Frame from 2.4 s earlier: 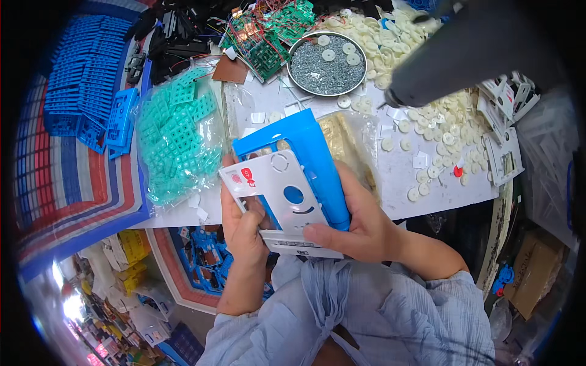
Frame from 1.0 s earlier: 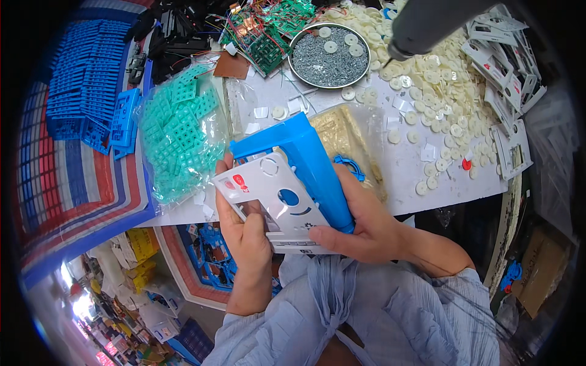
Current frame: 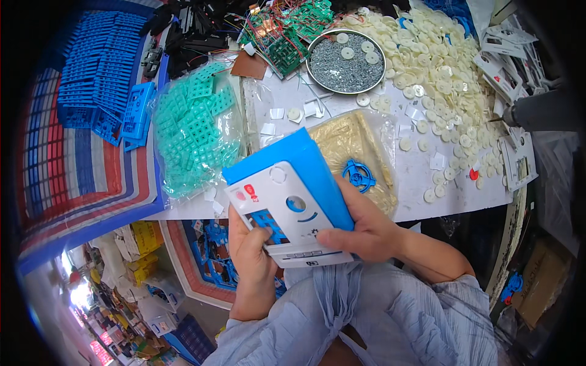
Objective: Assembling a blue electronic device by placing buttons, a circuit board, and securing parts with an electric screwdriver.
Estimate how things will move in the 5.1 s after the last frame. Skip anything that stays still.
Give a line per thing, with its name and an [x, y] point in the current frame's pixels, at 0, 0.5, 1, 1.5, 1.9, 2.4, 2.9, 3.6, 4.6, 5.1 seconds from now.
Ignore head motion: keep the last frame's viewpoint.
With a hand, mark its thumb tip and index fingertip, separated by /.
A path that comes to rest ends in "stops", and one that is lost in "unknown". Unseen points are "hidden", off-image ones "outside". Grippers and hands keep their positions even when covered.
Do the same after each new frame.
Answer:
blue plastic housing: [307, 178] [299, 167] [299, 179] [318, 149] [333, 125] [336, 173] [336, 176] [340, 165] [333, 167] [339, 169]
white printed faceplate: [286, 215] [291, 186] [292, 200] [313, 161] [322, 165] [327, 142] [325, 147] stops
white plastic disc: hidden hidden hidden hidden hidden hidden hidden [426, 127] [359, 177] [362, 178]
left hand: [266, 228]/[245, 180] [242, 184]/[249, 165] [234, 178]/[248, 171] [261, 181]/[282, 177] [240, 170]/[259, 154] [303, 183]/[285, 154] [319, 195]/[298, 156] [342, 219]/[349, 186] [345, 217]/[353, 185] [347, 217]/[356, 190]
right hand: [320, 238]/[305, 175] [329, 232]/[314, 178] [345, 238]/[328, 182] [354, 211]/[347, 155] [370, 191]/[359, 156] [372, 191]/[370, 135] [368, 185]/[362, 150] [427, 124]/[430, 121] [363, 176]/[374, 177] [497, 164]/[495, 154]

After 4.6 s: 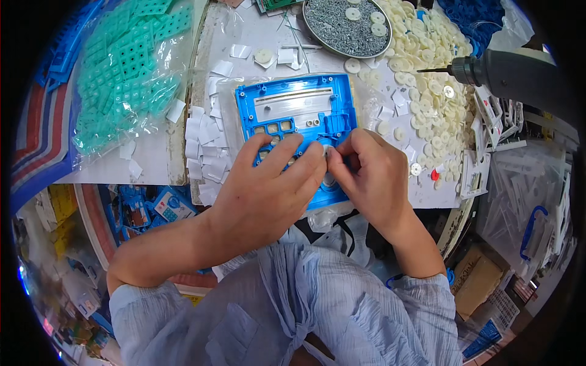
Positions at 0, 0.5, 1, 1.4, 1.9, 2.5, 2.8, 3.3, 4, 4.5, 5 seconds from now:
blue plastic housing: [298, 133] [304, 137] [306, 137] [307, 137] [301, 139] [298, 135] [299, 134] [300, 136] [307, 141] stops
gray electric screwdriver: [517, 78] [517, 78] [533, 139] [530, 148] [532, 141] [532, 141] [532, 141] [532, 141] [532, 141] [532, 122] [532, 136]
left hand: [300, 196]/[320, 161] [304, 197]/[321, 167] [297, 179]/[319, 161] [294, 178]/[306, 163] [291, 193]/[317, 165] [296, 192]/[321, 165] [295, 186]/[320, 164] [299, 188]/[320, 165] [303, 113]/[318, 95] [347, 35]/[340, 32] [361, 21]/[338, 20]
right hand: [333, 152]/[347, 156] [490, 184]/[492, 175] unknown

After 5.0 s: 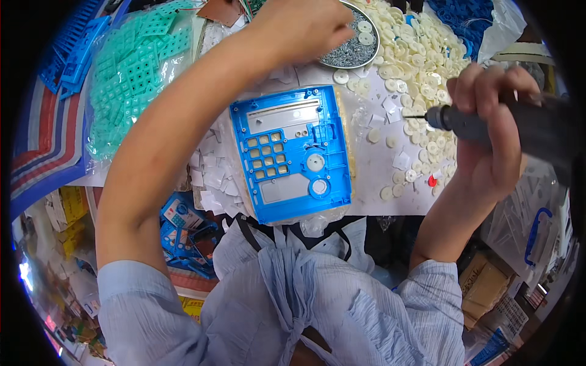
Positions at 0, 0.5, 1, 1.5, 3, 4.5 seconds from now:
white printed faceplate: [284, 119] [284, 119] [283, 117] [284, 117] [224, 137] [224, 137]
gray electric screwdriver: [513, 126] [475, 236] [477, 218] [447, 200] [530, 125] [530, 125]
left hand: [345, 33]/[324, 34] [319, 202]/[326, 195] [314, 209]/[311, 170] [309, 206]/[308, 178] [155, 32]/[153, 28] [246, 197]/[256, 185]
right hand: [504, 122]/[504, 58] [434, 301]/[470, 226] [439, 262]/[467, 195] [352, 184]/[378, 157] [530, 241]/[556, 252] [278, 148]/[274, 132]

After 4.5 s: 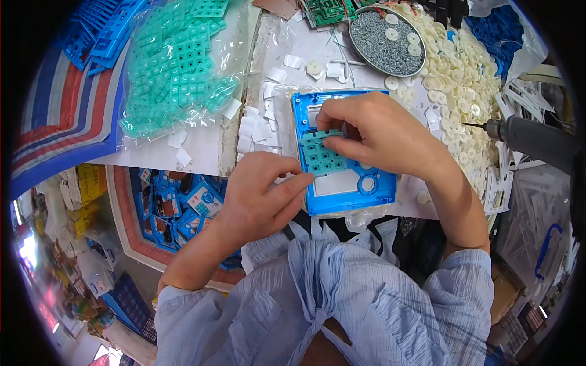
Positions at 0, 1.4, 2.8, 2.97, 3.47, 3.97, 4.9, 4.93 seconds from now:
brown wired circuit board: [277, 6] [277, 6] outside outside outside [260, 85] [266, 114] [272, 117]
green circuit board: [327, 11] [327, 11] outside outside outside outside [274, 5] [275, 6]
left hand: [294, 189]/[310, 177] [288, 209]/[310, 175] outside outside [217, 18]/outside [203, 92]/[248, 61] [216, 129]/[249, 81] [222, 130]/[253, 85]
right hand: [334, 144]/[329, 128] [354, 221]/[338, 169] [346, 131]/[342, 112] [348, 125]/[344, 111] [326, 39]/[317, 27] [329, 39]/[310, 61] [349, 107]/[316, 83] [356, 106]/[325, 88]

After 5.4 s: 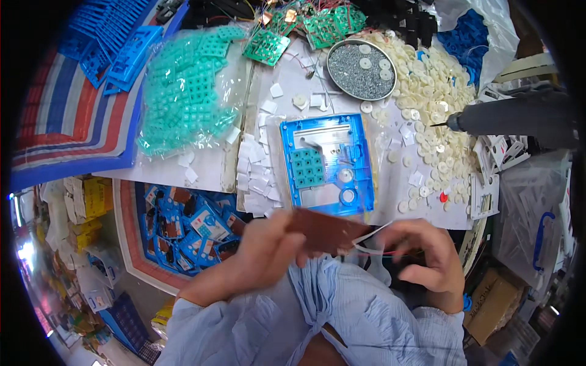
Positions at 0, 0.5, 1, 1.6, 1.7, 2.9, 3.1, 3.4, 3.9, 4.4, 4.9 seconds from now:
gray electric screwdriver: [517, 119] [517, 119] [517, 119] [517, 119] [517, 119] [517, 119] [517, 119] [517, 119] [492, 176] [500, 174] [492, 169]
brown wired circuit board: [325, 231] [327, 179] [317, 168] [313, 166] [314, 166] [310, 167] [313, 166] stops
left hand: [299, 226]/[312, 219] [302, 240]/[299, 195] [301, 261]/[300, 208] [299, 228]/[310, 196] [300, 228]/[311, 195] [350, 83]/[351, 79] [361, 76]/[356, 75] [374, 73]/[366, 70] [354, 172]/[359, 167] [375, 135]/[376, 124] [377, 74]/[368, 69]
right hand: [389, 271]/[382, 236] [336, 180]/[333, 162] [326, 169]/[321, 143] [325, 167]/[299, 119] [332, 167]/[310, 117] [325, 211]/[326, 178] [327, 218]/[324, 183] [552, 212]/[562, 169] [481, 190]/[471, 141] [488, 176]/[479, 143] [467, 166]/[457, 131]

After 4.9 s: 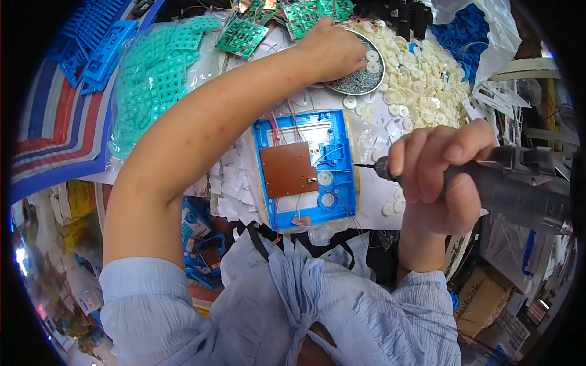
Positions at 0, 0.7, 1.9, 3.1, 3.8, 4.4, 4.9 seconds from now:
gray electric screwdriver: [490, 183] [438, 177] [460, 222] [410, 241] [409, 238] [409, 236] [404, 236]
left hand: [361, 65]/[351, 59] [281, 188]/[283, 182] [306, 189]/[310, 183] [326, 87]/[313, 81] [276, 192]/[265, 187] [274, 202]/[269, 196] [276, 206]/[273, 199]
right hand: [465, 189]/[455, 143] [343, 183]/[348, 142] [396, 277]/[398, 205] [275, 237]/[299, 221] [277, 243]/[294, 221] [285, 244]/[291, 220] [275, 248]/[292, 224]

